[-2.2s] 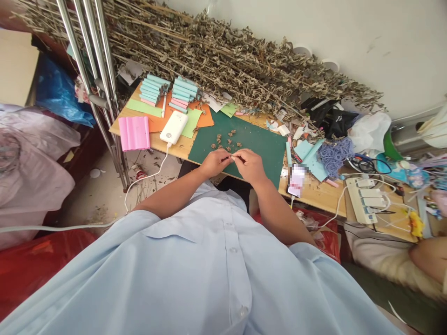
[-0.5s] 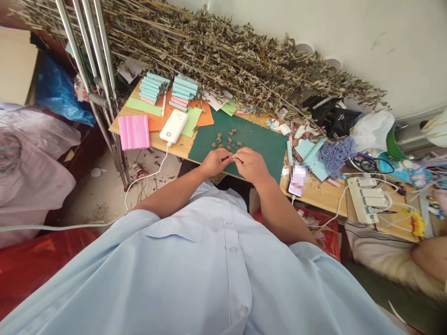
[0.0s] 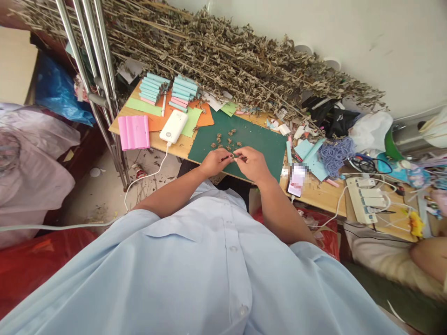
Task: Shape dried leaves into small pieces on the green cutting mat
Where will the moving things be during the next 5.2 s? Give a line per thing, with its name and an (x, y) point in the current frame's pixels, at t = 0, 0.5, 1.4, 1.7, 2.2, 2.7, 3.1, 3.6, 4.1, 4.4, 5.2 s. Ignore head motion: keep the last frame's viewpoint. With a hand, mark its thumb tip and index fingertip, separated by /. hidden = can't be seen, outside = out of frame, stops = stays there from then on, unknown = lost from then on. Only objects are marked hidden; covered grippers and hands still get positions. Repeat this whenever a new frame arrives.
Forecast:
right hand: (236, 158)/(233, 156) (234, 156)/(230, 149) (237, 157)/(233, 154) (235, 164)/(232, 156) (238, 154)/(240, 143) (236, 157)/(232, 147) (242, 150)/(240, 138) (237, 144)/(235, 135) (235, 145)/(232, 141) (238, 146)/(238, 138) (238, 160)/(232, 151)

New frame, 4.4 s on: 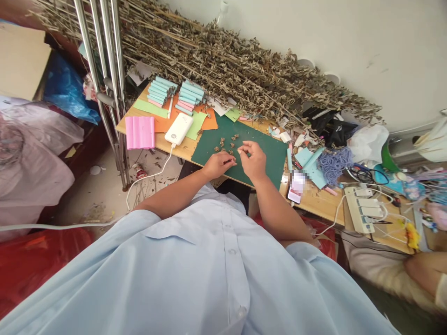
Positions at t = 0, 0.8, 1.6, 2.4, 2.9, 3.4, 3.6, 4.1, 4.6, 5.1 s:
right hand: (241, 151)/(241, 143) (241, 164)/(235, 155) (255, 159)/(250, 154) (252, 154)/(248, 154) (237, 159)/(234, 159) (236, 160)/(234, 161) (237, 160)/(234, 162) (234, 163)/(232, 164) (234, 162)/(231, 157) (237, 162)/(233, 164)

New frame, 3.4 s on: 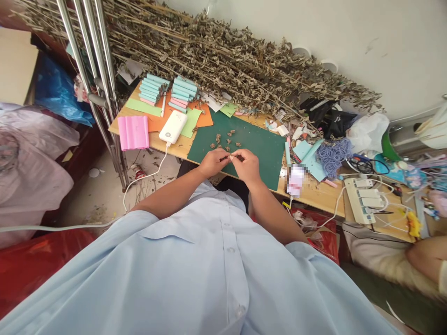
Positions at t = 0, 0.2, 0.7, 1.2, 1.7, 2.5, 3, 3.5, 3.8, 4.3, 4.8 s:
dried leaf piece: (243, 153) (243, 153) (243, 153) (243, 153) (243, 153) (243, 153) (244, 155) (236, 153) (230, 156) hidden hidden
right hand: (233, 156)/(231, 157) (233, 156)/(231, 158) (230, 159)/(228, 161) (231, 158)/(227, 153) (233, 158)/(229, 161) (248, 154)/(244, 150) (244, 155)/(240, 154) (238, 154)/(236, 154) (233, 157)/(231, 159) (233, 157)/(229, 160) (233, 157)/(228, 150)

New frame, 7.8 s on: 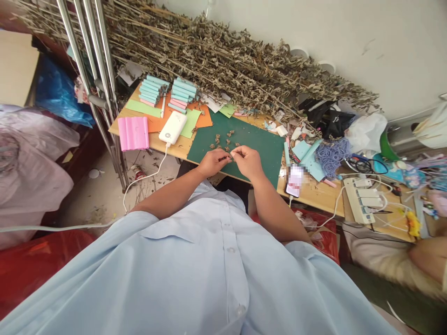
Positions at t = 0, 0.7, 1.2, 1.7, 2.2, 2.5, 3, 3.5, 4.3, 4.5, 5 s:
dried leaf piece: (237, 144) (236, 144) (230, 156) (229, 157) hidden hidden hidden hidden hidden hidden hidden

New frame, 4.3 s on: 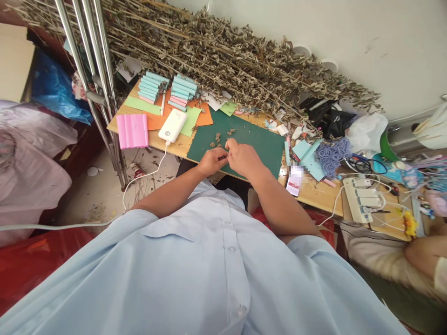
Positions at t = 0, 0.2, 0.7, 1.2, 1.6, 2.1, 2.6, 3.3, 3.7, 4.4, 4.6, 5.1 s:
right hand: (232, 154)/(226, 148) (232, 155)/(226, 149) (235, 153)/(233, 149) (232, 158)/(228, 150) (230, 161)/(227, 159) (225, 160)/(226, 159) (231, 156)/(228, 153) (230, 161)/(225, 155) stops

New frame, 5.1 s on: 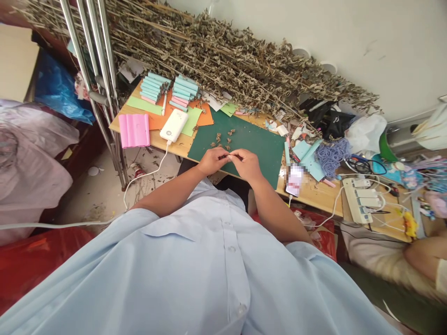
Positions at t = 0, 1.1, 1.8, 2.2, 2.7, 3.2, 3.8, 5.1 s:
dried leaf piece: (228, 147) (228, 147) (228, 147) (228, 147) (228, 147) (227, 148) (230, 156) hidden

